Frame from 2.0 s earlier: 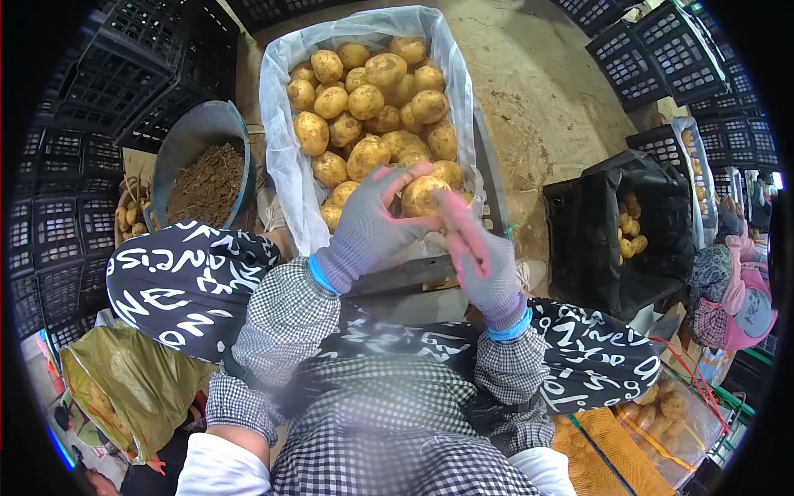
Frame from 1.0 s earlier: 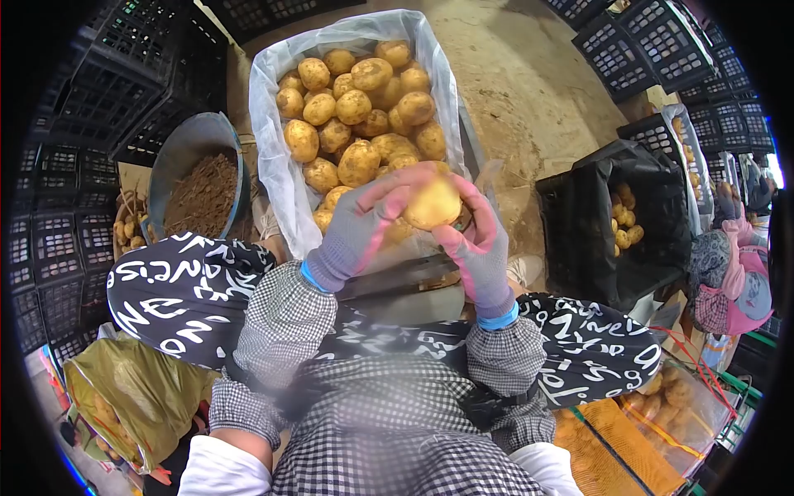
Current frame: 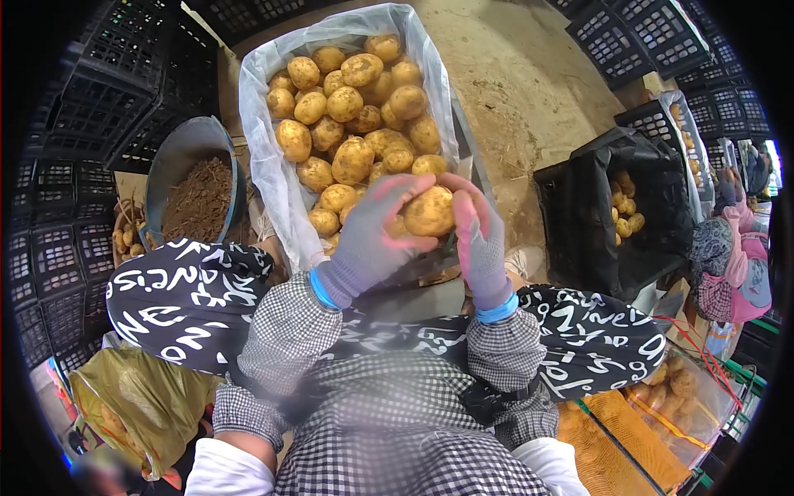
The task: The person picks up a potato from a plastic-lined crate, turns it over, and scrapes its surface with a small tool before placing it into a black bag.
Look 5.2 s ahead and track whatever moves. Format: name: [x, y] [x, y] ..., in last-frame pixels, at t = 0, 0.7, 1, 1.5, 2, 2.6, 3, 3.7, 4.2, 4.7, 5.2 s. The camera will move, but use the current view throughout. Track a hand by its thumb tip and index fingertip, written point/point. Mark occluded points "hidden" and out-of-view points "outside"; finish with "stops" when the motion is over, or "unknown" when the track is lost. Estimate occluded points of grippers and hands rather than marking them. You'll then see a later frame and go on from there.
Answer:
small knife with green cord: [463, 174] [460, 177] [473, 170] [438, 183] [607, 213] [491, 156] [482, 169] [478, 167] [520, 177] [553, 187] [485, 153]
yellow potato: [429, 211] [425, 204] [433, 209] [425, 217] [631, 200] hidden hidden hidden hidden hidden hidden
round yellow potato: [345, 104] [345, 104] [345, 104] [345, 104] [342, 99] [447, 184] [437, 205] [425, 201] [472, 187] hidden hidden
round yellow potato: hidden hidden hidden hidden hidden hidden hidden hidden hidden [368, 104] [446, 191]
left hand: [434, 246]/[432, 184] [419, 207]/[426, 177] [435, 224]/[430, 180] [419, 218]/[424, 186] [351, 115]/[331, 88] [464, 216]/[447, 164] [438, 202]/[433, 160] [407, 180]/[422, 158] [418, 179]/[421, 160] [363, 87]/[373, 82] [427, 184]/[432, 158]
right hand: [454, 200]/[447, 179] [433, 219]/[439, 183] [469, 195]/[456, 180] [454, 212]/[414, 185] [614, 202]/[620, 195] [444, 206]/[469, 156] [437, 228]/[458, 171] [426, 229]/[451, 164] [458, 201]/[479, 168] [566, 180]/[575, 159] [452, 218]/[461, 161]

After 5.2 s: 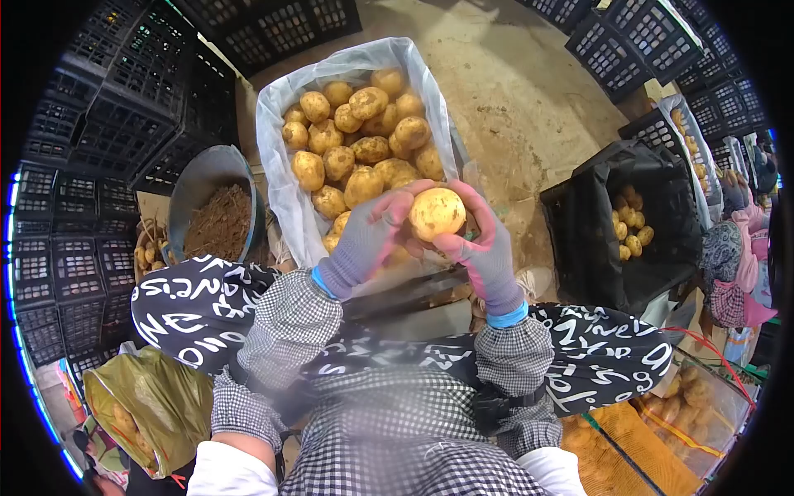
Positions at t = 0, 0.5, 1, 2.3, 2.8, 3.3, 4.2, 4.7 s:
small knife with green cord: [470, 177] [571, 218] [524, 224] hidden hidden hidden hidden [457, 216]
round yellow potato: [437, 213] [591, 191] hidden hidden hidden hidden hidden hidden
small yellow potato: [402, 185] [402, 185] [415, 184] [659, 318] hidden hidden hidden hidden
large yellow potato: hidden hidden hidden [470, 168] [456, 188] [437, 214] [424, 227] [423, 232]
left hand: [417, 207]/[426, 184] [371, 195]/[351, 168] [424, 186]/[421, 167] [420, 142]/[472, 143] [435, 133]/[469, 145] [416, 185]/[445, 156] [415, 216]/[422, 207] [407, 223]/[411, 197]
right hand: [439, 237]/[451, 186] [604, 200]/[590, 181] [530, 202]/[529, 183] [650, 338]/[681, 304] unknown

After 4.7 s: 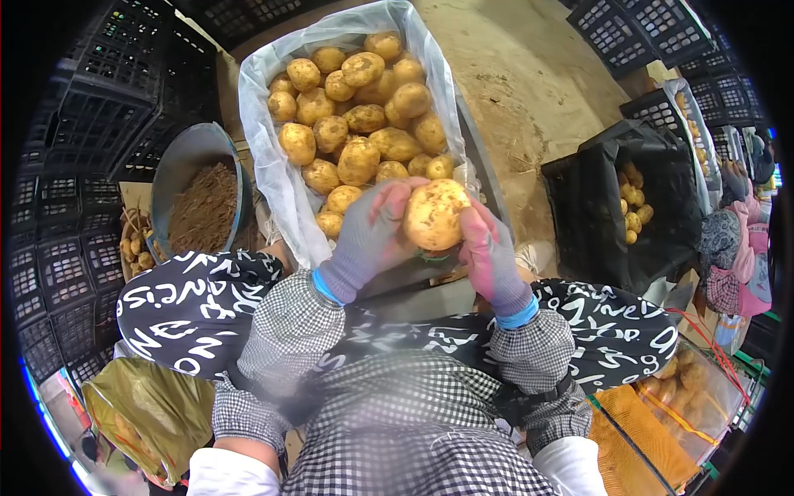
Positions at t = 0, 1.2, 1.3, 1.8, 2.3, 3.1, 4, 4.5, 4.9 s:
small knife with green cord: [474, 196] [482, 175] [483, 174] [478, 175] [465, 185] [460, 185] [546, 176] [468, 192] [453, 190]
large yellow potato: [437, 215] [435, 214] [423, 209] [429, 215] [418, 212] [440, 219] hidden hidden hidden
large yellow potato: hidden hidden hidden hidden hidden hidden [403, 180] [447, 223] [431, 218]
left hand: [421, 205]/[421, 174] [450, 253]/[433, 175] [443, 243]/[423, 170] [443, 249]/[428, 183] [438, 245]/[421, 185] [445, 252]/[449, 212] [398, 177]/[388, 168] [467, 255]/[442, 186] [434, 217]/[426, 206]
right hand: [461, 213]/[446, 193] [467, 214]/[462, 187] [463, 215]/[460, 182] [462, 206]/[460, 187] [451, 221]/[442, 213] [440, 235]/[437, 200] [524, 198]/[526, 170] [486, 205]/[459, 193] [455, 212]/[437, 200]

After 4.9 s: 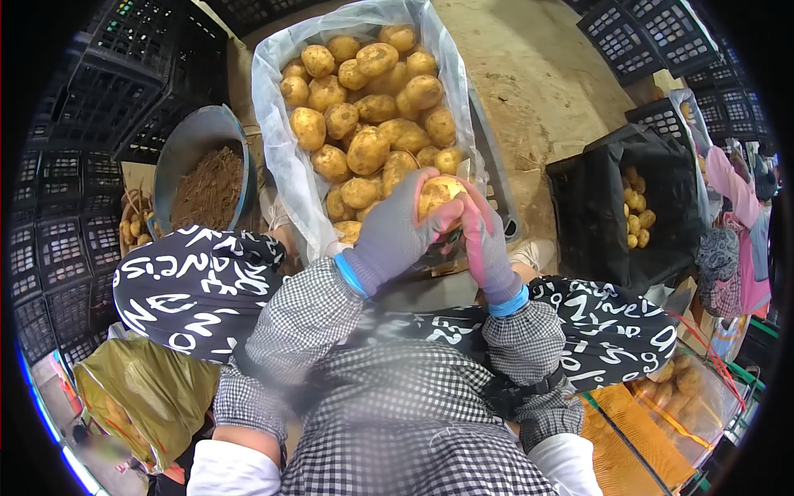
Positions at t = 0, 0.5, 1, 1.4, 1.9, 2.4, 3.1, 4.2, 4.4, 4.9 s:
small knife with green cord: [464, 175] [471, 173] [479, 164] [495, 162] [481, 169] [496, 164] hidden [492, 149] [478, 156] [476, 165]
large yellow potato: [442, 201] [450, 202] [447, 200] [454, 190] [446, 200] [453, 202] [452, 211] hidden hidden hidden
blemished yellow potato: hidden hidden hidden hidden hidden hidden hidden [462, 175] [451, 186] [438, 178]
left hand: [446, 198]/[437, 190] [461, 228]/[445, 168] [452, 202]/[450, 164] [447, 202]/[448, 170] [466, 239]/[442, 160] [445, 201]/[443, 158] [455, 206]/[443, 176] [447, 159]/[451, 151] [432, 159]/[431, 147] [447, 192]/[426, 145]
right hand: [466, 195]/[447, 185] [490, 191]/[456, 180] [475, 204]/[459, 170] [476, 217]/[466, 159] [437, 223]/[462, 168] [449, 230]/[472, 162] [451, 227]/[471, 176] [466, 209]/[473, 152] [455, 217]/[466, 164] [484, 193]/[485, 151]

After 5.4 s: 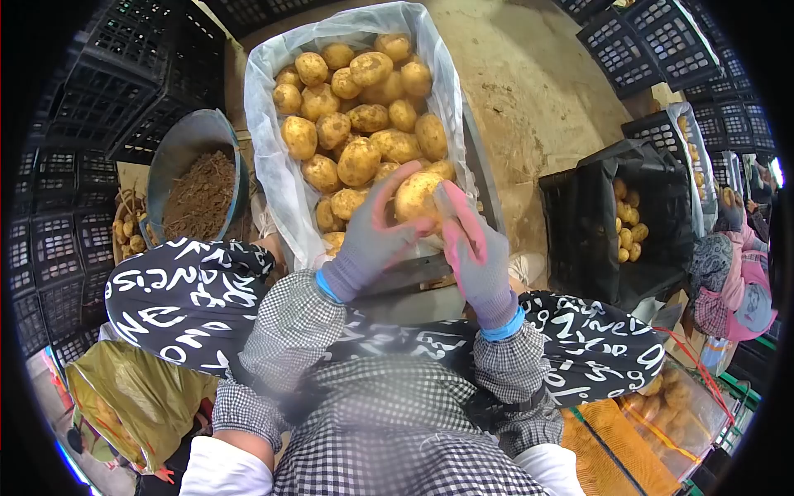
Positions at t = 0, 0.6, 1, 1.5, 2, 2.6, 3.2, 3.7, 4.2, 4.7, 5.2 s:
small knife with green cord: [442, 202] [445, 201] [441, 206] [464, 190] [457, 193] [429, 209] [470, 179] [473, 173] [539, 182] [488, 177] [470, 181]
blemished yellow potato: [422, 200] [425, 199] [420, 202] [431, 208] [426, 205] [415, 202] [330, 149] hidden hidden hidden hidden
oblong yellow potato: hidden hidden hidden hidden hidden hidden hidden hidden hidden [446, 205] [430, 211]
left hand: [433, 227]/[417, 169] [438, 222]/[421, 166] [433, 226]/[414, 172] [437, 223]/[427, 172] [405, 191]/[426, 179] [382, 184]/[414, 180] [293, 144]/[329, 131] [66, 209]/[81, 199] [447, 190]/[434, 155] [441, 207]/[439, 177] [436, 243]/[425, 190]
right hand: [445, 230]/[444, 193] [454, 222]/[455, 189] [448, 230]/[446, 195] [474, 206]/[473, 179] [466, 209]/[463, 183] [441, 221]/[442, 188] [462, 206]/[457, 182] [456, 199]/[453, 175] [517, 200]/[516, 178] [449, 228]/[465, 180] [468, 207]/[449, 188]

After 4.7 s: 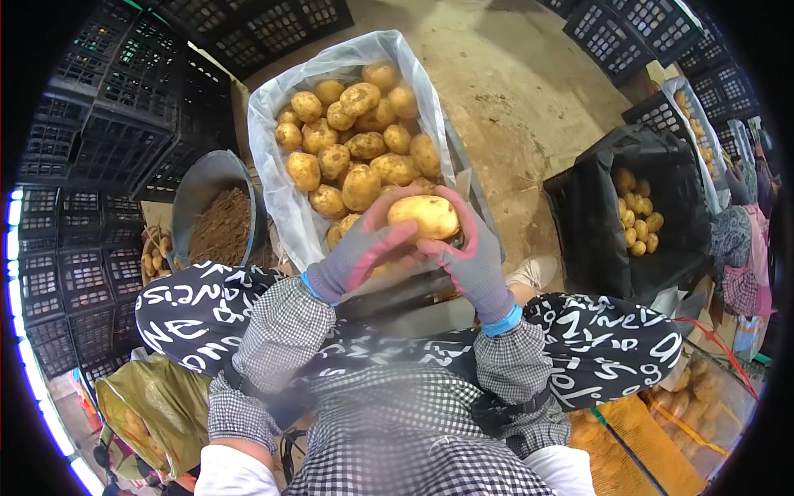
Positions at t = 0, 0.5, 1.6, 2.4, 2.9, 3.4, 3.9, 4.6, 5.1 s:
small knife with green cord: [462, 186] [443, 193] [459, 186] [458, 187] [454, 187] [451, 189] [448, 191] [456, 212] [507, 231]
oblong yellow potato: [423, 218] [411, 225] [416, 233] [417, 235] [410, 234] [410, 230] [414, 231] [413, 238] [515, 193]
left hand: [411, 219]/[417, 193] [419, 254]/[408, 206] [398, 248]/[427, 237] [415, 269]/[414, 217] [414, 264]/[406, 205] [410, 262]/[402, 201] [382, 214]/[411, 217] [394, 225]/[417, 226] [407, 194]/[402, 173]
right hand: [428, 238]/[443, 193] [441, 217]/[428, 203] [452, 214]/[433, 200] [460, 209]/[436, 197] [410, 250]/[425, 198] [433, 228]/[431, 198] [437, 221]/[430, 200] [437, 221]/[435, 209] [524, 194]/[517, 185]

